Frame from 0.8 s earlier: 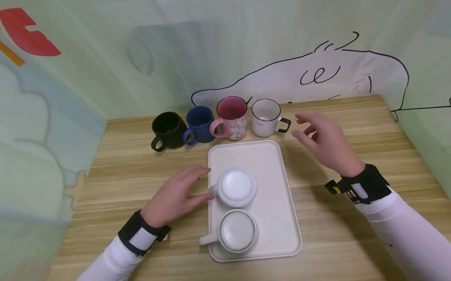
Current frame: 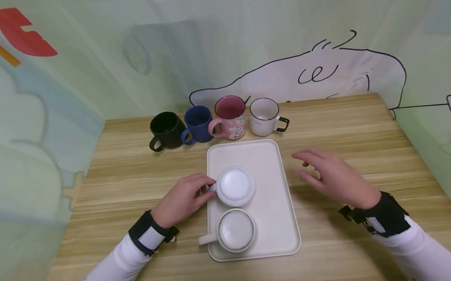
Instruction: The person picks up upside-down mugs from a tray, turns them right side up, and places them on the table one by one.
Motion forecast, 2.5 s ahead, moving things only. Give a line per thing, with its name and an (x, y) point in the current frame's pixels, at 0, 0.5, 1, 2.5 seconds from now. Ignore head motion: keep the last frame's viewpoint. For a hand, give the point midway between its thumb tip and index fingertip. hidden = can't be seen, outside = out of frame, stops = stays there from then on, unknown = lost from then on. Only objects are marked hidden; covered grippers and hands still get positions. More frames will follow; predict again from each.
short smooth white mug: (235, 187) (235, 184) (239, 155) hidden
left hand: (210, 190) (209, 185) (210, 162) unknown
right hand: (285, 165) (283, 171) (272, 166) unknown

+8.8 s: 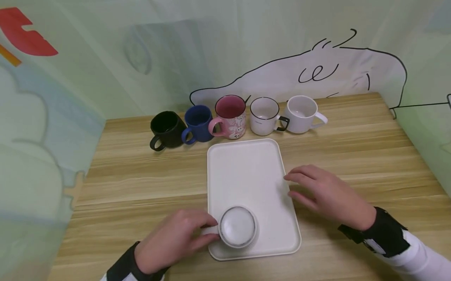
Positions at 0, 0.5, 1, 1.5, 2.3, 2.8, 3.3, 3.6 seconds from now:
tall ribbed white mug: (238, 227) (239, 221) (238, 207) (237, 177) (241, 136) (242, 129) (248, 126) hidden
left hand: (213, 234) (214, 219) (210, 205) (205, 180) (215, 151) (225, 149) (230, 148) unknown
right hand: (277, 187) (276, 190) (275, 189) (272, 181) (246, 161) (243, 152) (250, 152) unknown

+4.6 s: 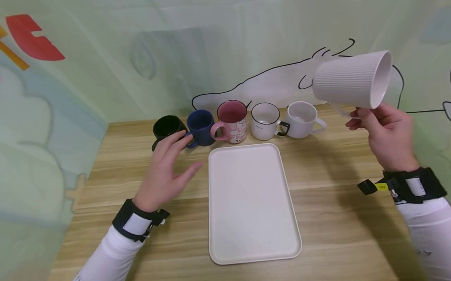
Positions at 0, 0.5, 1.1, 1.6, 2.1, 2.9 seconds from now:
tall ribbed white mug: (351, 80) (359, 87) (347, 102) (342, 110) (340, 113) hidden
left hand: (189, 151) (176, 161) (172, 171) (175, 176) (175, 178) unknown
right hand: (346, 110) (356, 110) (350, 116) (345, 121) (343, 122) unknown

